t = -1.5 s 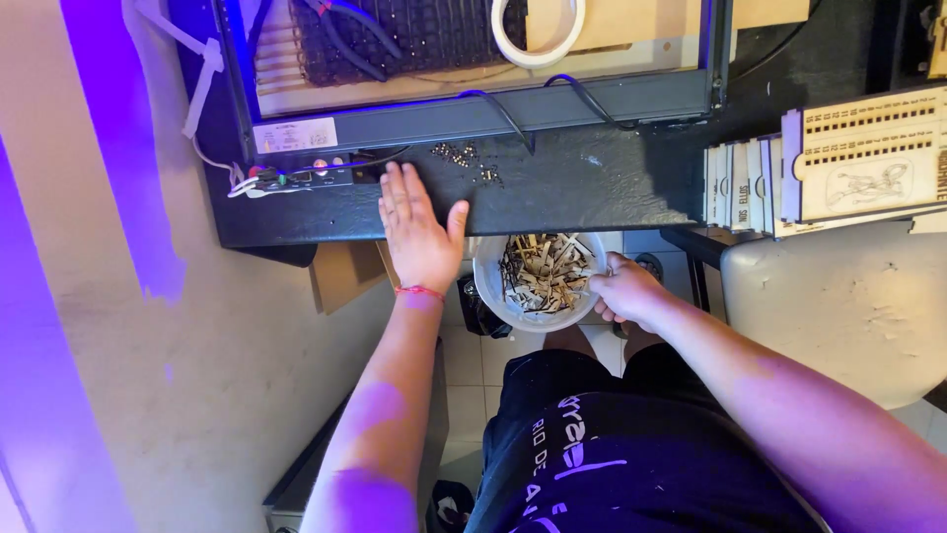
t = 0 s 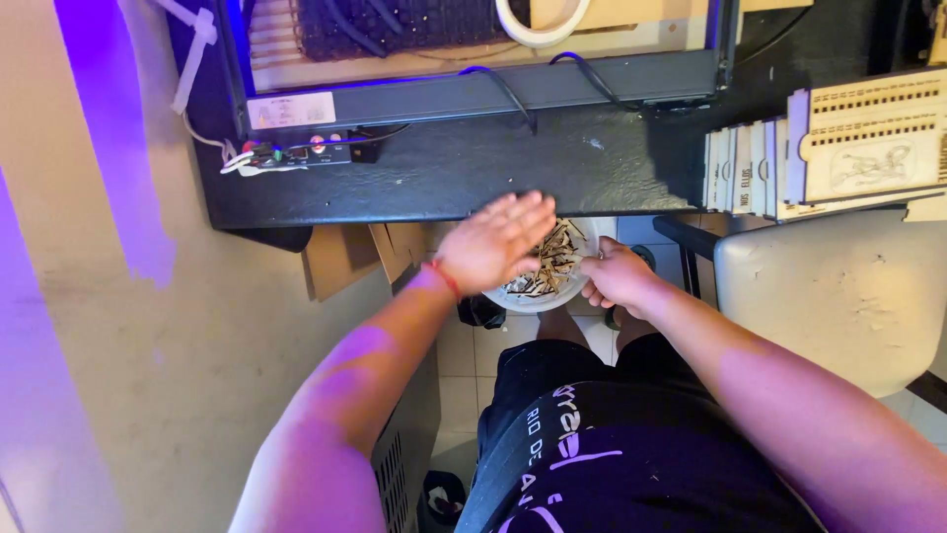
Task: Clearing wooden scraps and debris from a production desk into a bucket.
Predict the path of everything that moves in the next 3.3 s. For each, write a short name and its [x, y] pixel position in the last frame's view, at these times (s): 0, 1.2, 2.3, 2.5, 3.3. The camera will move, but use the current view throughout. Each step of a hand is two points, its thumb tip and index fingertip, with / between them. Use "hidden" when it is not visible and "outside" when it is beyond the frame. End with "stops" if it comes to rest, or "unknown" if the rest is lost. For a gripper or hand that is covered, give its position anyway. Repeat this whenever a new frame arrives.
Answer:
translucent plastic bucket of wood scraps: [539, 255] [543, 252] [509, 283] [511, 289] [596, 324]
left hand: [542, 262]/[555, 213] [339, 226]/[288, 207] [445, 307]/[442, 293] [449, 324]/[446, 305] [576, 376]/[545, 344]
right hand: [582, 267]/[586, 262] [599, 265]/[608, 249] [573, 290]/[581, 277] [581, 289]/[588, 278] [667, 331]/[667, 307]

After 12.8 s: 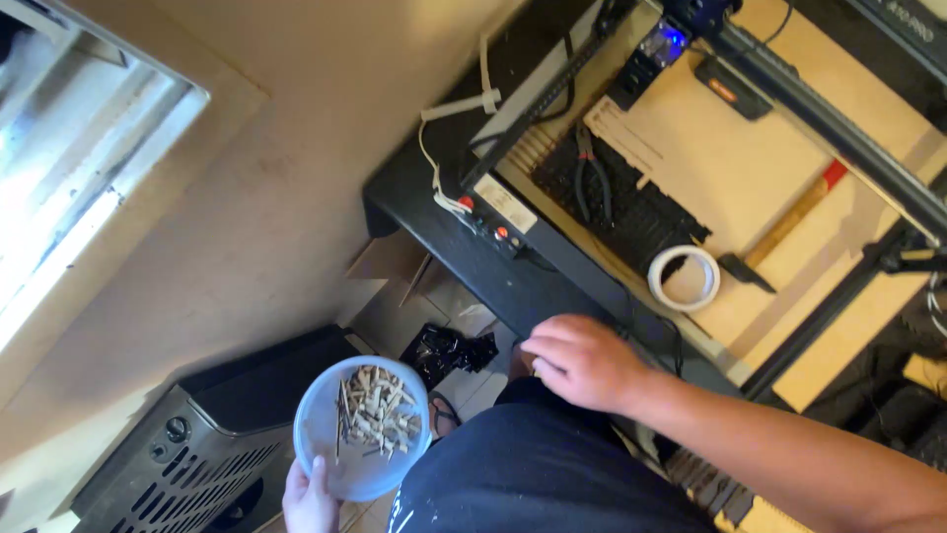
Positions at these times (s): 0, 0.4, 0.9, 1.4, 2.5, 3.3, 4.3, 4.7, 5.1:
translucent plastic bucket of wood scraps: [363, 428] [346, 434] [342, 450] [337, 467] outside outside outside outside outside
white scrap strips: [479, 99] [479, 99] [476, 98] [498, 71] outside outside hidden hidden hidden
left hand: [319, 460]/[318, 446] [300, 469]/[299, 455] unknown
right hand: [535, 357]/[524, 346] [532, 268]/[522, 256] [492, 99]/[478, 85] [514, 91]/[502, 70] outside outside [474, 519]/[478, 529] outside outside

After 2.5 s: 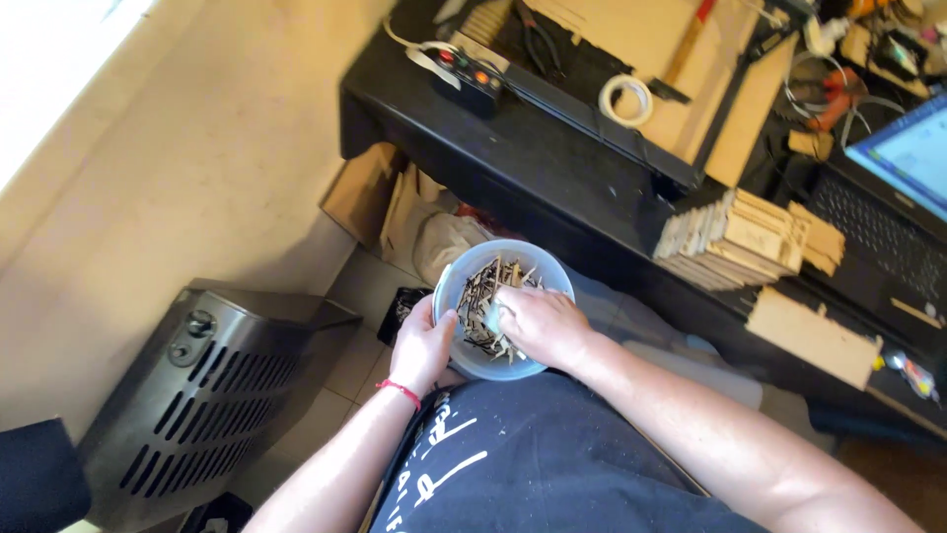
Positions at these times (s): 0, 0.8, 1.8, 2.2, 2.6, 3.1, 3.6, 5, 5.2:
translucent plastic bucket of wood scraps: [503, 308] [526, 301] [528, 300] [532, 295] [537, 297] [538, 289] [525, 291] [529, 278] [528, 282]
white scrap strips: [494, 315] [514, 343] hidden hidden hidden hidden hidden hidden hidden
left hand: [458, 308]/[450, 293] [475, 303]/[466, 283] [468, 312]/[464, 294] [470, 307]/[468, 286] [475, 304]/[474, 282] [485, 291]/[484, 277] [535, 204]/[522, 169] [559, 101]/[526, 71] [555, 107]/[523, 71]
right hand: [501, 312]/[506, 321] [506, 323]/[523, 331] [521, 333]/[527, 339] [509, 322]/[516, 325] [521, 328]/[526, 323] [593, 302]/[594, 296] [560, 313]/[558, 297] [563, 284]/[561, 283] [563, 288]/[563, 285]

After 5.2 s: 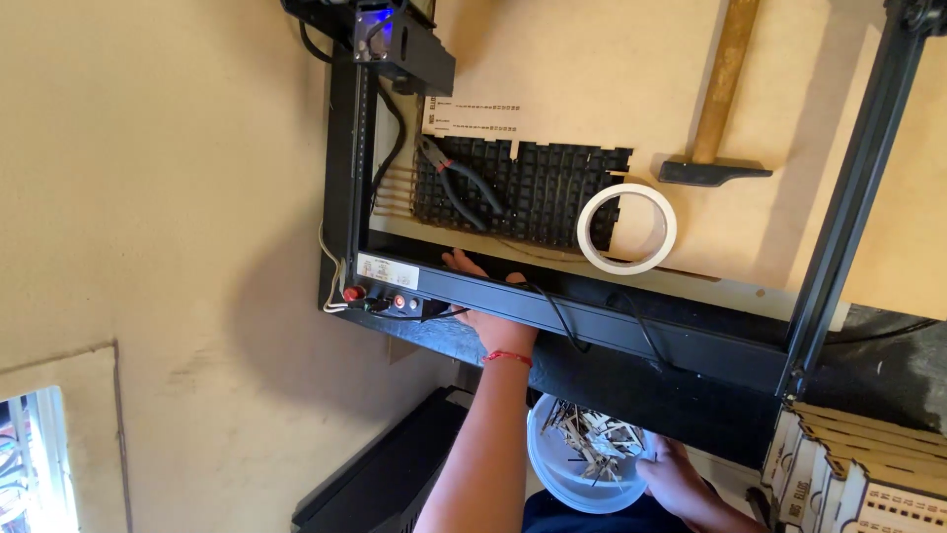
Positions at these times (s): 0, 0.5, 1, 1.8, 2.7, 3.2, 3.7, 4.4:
translucent plastic bucket of wood scraps: [590, 449] [601, 447] [607, 452] [606, 456] [610, 456] [611, 456] [608, 454] [603, 451]
left hand: [510, 282]/[452, 251] [528, 303]/[483, 265] [521, 271]/[483, 256] [516, 270]/[496, 259] [517, 279]/[497, 268] [525, 278]/[490, 261] [535, 300]/[502, 262] [533, 300]/[492, 257]
right hand: [638, 459]/[652, 431] [648, 458]/[663, 436] [654, 466]/[668, 433] [651, 467]/[670, 440] [655, 471]/[667, 437] [657, 470]/[668, 439] [653, 468]/[667, 432] [647, 466]/[660, 432]

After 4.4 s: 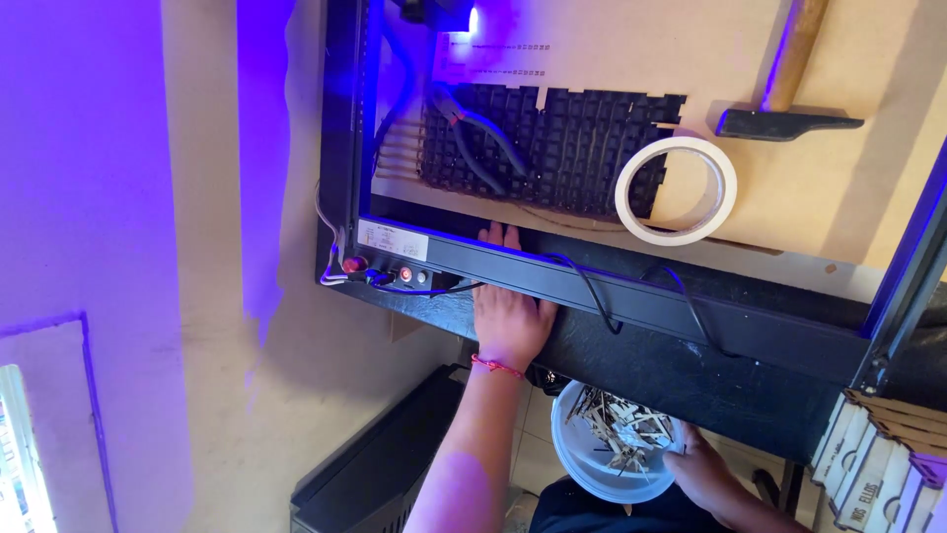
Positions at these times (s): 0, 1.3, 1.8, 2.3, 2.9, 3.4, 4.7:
translucent plastic bucket of wood scraps: [617, 437] [590, 401] [587, 399] [591, 405] [591, 408] [600, 419] [598, 411]
left hand: [555, 277]/[509, 227] [547, 309]/[524, 295] [560, 362]/[552, 310] [582, 416]/[592, 368] [601, 420]/[600, 342] [606, 443]/[585, 370] [530, 294]/[516, 316]
right hand: [666, 454]/[679, 418] [642, 424]/[637, 430] [629, 417]/[643, 404] [623, 420]/[641, 412] [630, 420]/[646, 406] [636, 436]/[652, 414] [657, 425]/[652, 444]

